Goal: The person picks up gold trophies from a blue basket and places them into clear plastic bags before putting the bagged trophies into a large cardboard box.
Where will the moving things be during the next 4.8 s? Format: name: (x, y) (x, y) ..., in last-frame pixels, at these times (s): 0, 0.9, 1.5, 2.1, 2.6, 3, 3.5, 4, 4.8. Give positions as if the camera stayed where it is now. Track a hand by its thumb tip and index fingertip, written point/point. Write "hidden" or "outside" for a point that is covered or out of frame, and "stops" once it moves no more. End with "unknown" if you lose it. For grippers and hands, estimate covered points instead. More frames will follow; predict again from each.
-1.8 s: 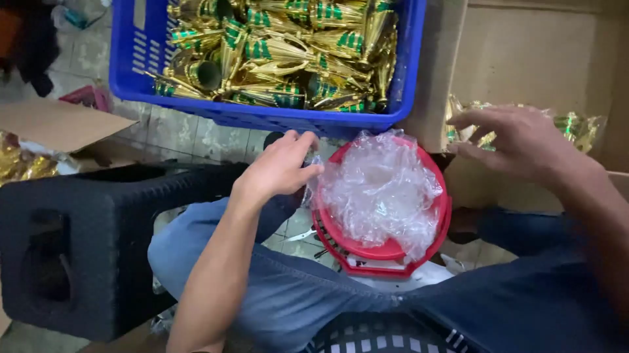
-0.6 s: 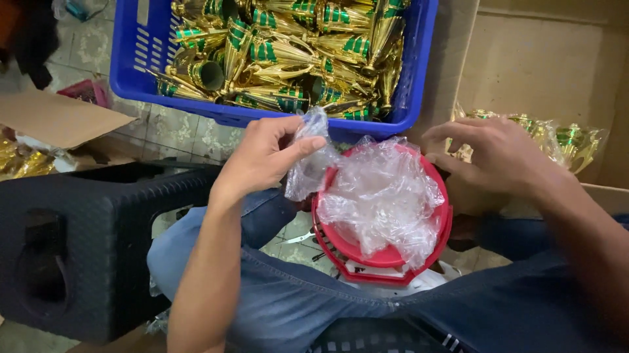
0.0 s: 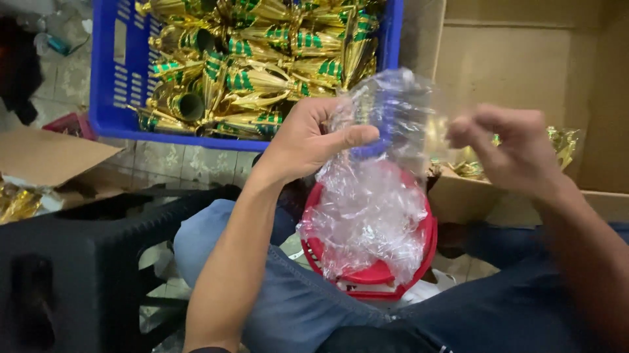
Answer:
clear plastic bag: (388, 118) (424, 130) (424, 134) (440, 117) (499, 131) (492, 130) (494, 128) (497, 131) (446, 105)
left hand: (372, 136)/(337, 143) (426, 111)/(398, 128) (430, 131)/(416, 137) (480, 162)/(457, 177) (268, 206)/(274, 200) (274, 221)/(273, 220) (266, 222)/(272, 217) (309, 141)/(331, 121) (364, 52)/(369, 79)
right hand: (455, 130)/(452, 138) (472, 119)/(483, 107) (447, 152)/(447, 137) (433, 145)/(426, 139) (439, 162)/(476, 88) (439, 153)/(472, 75) (435, 159)/(470, 77) (439, 158)/(470, 67) (466, 178)/(478, 81)

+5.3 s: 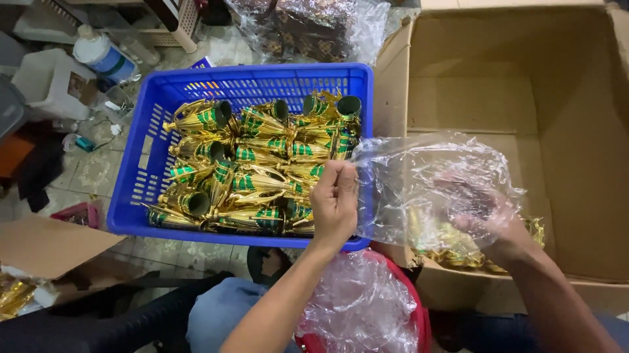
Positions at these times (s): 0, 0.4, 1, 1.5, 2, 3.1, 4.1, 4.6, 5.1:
clear plastic bag: (432, 191) (473, 159) (437, 196) (443, 208) (432, 230) hidden hidden hidden hidden
gold and green trophy cup: (341, 148) (341, 148) (341, 148) (341, 148) (341, 148) (351, 162) (417, 147) (443, 184) (420, 198)
left hand: (353, 169)/(358, 178) (380, 178)/(364, 177) (387, 188)/(384, 173) (403, 213)/(400, 208) (440, 266)/(442, 260) (447, 258)/(449, 267) (458, 225)/(464, 194) (477, 241)/(487, 231) (449, 234)/(462, 213)
right hand: (454, 222)/(448, 185) (455, 198)/(489, 196) (440, 210)/(470, 209) (461, 224)/(470, 213) (458, 190)/(461, 187) (345, 153)/(355, 137) unknown

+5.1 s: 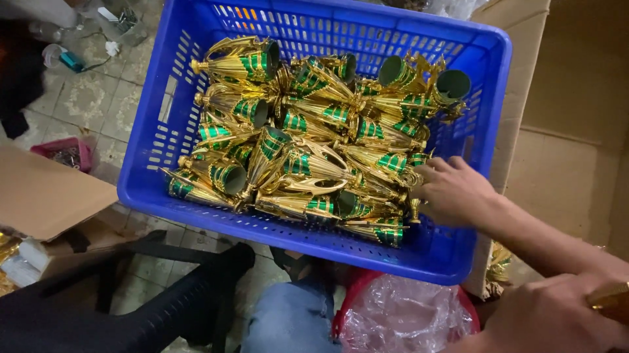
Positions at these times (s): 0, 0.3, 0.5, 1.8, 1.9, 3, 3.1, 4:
clear plastic bag: hidden hidden hidden (506, 282) (505, 273) outside outside outside
gold and green trophy cup: (611, 299) (609, 296) (610, 298) (628, 305) outside outside outside outside
gold trophy lid: hidden hidden hidden (452, 187) (534, 175) outside outside outside
left hand: (613, 341)/(628, 307) (603, 350)/(628, 338) outside/(626, 345) outside/(628, 347) (617, 352)/(615, 344) outside outside/(627, 352) outside
right hand: (417, 210)/(412, 195) (415, 206)/(416, 195) (414, 203)/(418, 203) (458, 207)/(459, 186) (527, 200)/(534, 156) outside outside outside

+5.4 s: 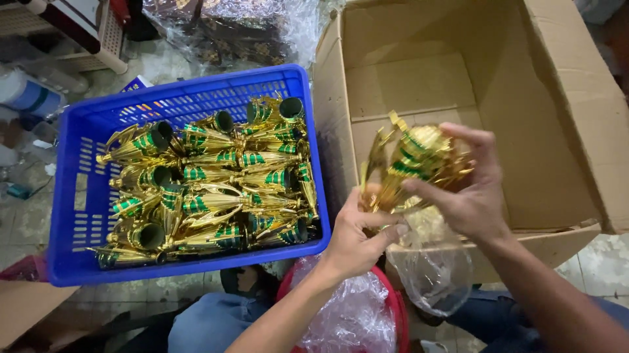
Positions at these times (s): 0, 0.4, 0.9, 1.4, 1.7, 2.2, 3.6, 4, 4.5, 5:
clear plastic bag: (430, 267) (393, 210) (389, 214) (383, 221) (396, 226) (393, 223) (411, 141) (427, 132) (437, 122) (396, 155)
gold and green trophy cup: (408, 167) (522, 163) (419, 206) (399, 213) (400, 225) (396, 224) (408, 141) (424, 137) (441, 126) (403, 159)
gold trophy lid: (437, 149) (601, 144) (433, 199) (406, 204) (400, 217) (396, 218) (464, 127) (480, 119) (502, 108) (408, 149)
left hand: (402, 230)/(406, 220) (377, 200)/(380, 203) (371, 189)/(371, 189) (358, 183)/(357, 184) (385, 202)/(383, 205) (382, 195)/(381, 197) (392, 203)/(398, 218) (361, 205)/(371, 207) (352, 187)/(348, 185) (408, 199)/(370, 177)
right hand: (410, 187)/(447, 128) (510, 190)/(557, 173) (409, 228)/(449, 195) (403, 234)/(409, 195) (394, 240)/(388, 201) (385, 239)/(385, 198) (419, 160)/(461, 139) (441, 159)/(483, 127) (464, 146)/(508, 117) (393, 181)/(435, 151)

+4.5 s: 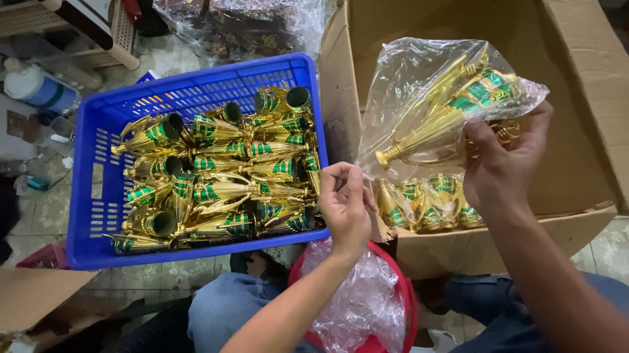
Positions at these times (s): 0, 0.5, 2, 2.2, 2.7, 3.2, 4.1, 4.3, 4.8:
clear plastic bag: (442, 106) (402, 139) (419, 142) (418, 133) (450, 137) (405, 169) (405, 213) (392, 208) (398, 211)
gold and green trophy cup: (447, 111) (409, 144) (393, 137) (394, 133) (421, 121) (388, 173) (394, 223) (384, 223) (385, 209)
gold trophy lid: (508, 90) (414, 134) (418, 134) (427, 126) (469, 107) (385, 158) (408, 204) (399, 205) (383, 180)
left hand: (358, 172)/(354, 171) (413, 182)/(376, 162) (402, 173)/(383, 165) (391, 173)/(390, 172) (445, 223)/(433, 212) (425, 193)/(411, 203) (391, 190)/(383, 206) (378, 187)/(369, 205) (341, 198)/(338, 191)
right hand: (469, 130)/(514, 100) (399, 167)/(440, 135) (399, 160)/(443, 130) (405, 153)/(447, 131) (427, 139)/(465, 115) (408, 186)/(435, 193) (416, 188)/(444, 159) (415, 192)/(432, 178) (450, 193)/(459, 202)

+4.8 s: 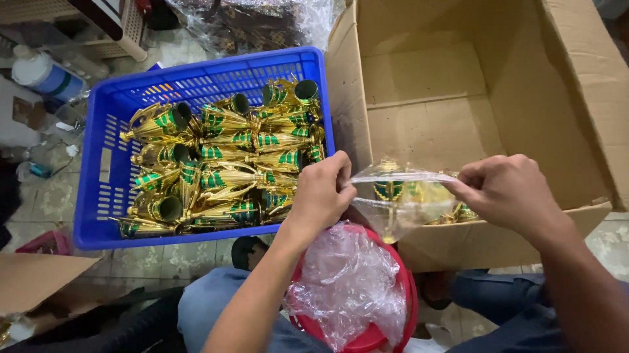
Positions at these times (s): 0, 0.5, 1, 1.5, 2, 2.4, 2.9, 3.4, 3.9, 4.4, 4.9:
clear plastic bag: (401, 201) (393, 210) (428, 222) (396, 222) (397, 235) (388, 226) (396, 212) (388, 217) stops
gold and green trophy cup: (388, 199) (382, 215) (438, 226) (391, 224) (396, 240) (387, 231) (398, 219) (389, 240) (386, 227) (386, 218) (386, 221)
gold trophy lid: (387, 171) (385, 186) (434, 181) (398, 179) hidden hidden hidden hidden hidden hidden hidden
left hand: (346, 187)/(344, 180) (338, 197)/(344, 191) (359, 182)/(360, 187) (375, 164)/(375, 172) (410, 197)/(406, 198) (404, 176)/(404, 173) (379, 156)/(395, 136) (411, 193)/(424, 158) (399, 188)/(407, 167) (379, 179)/(382, 182) (380, 196)/(391, 191)
right hand: (453, 185)/(461, 194) (456, 216)/(459, 218) (504, 173)/(488, 176) (425, 169)/(409, 170) (407, 178)/(407, 191) (391, 197)/(409, 179) (400, 181)/(383, 192) (382, 200)/(382, 196) (383, 193)/(386, 201) (389, 180)/(400, 198) (398, 173)/(408, 195)

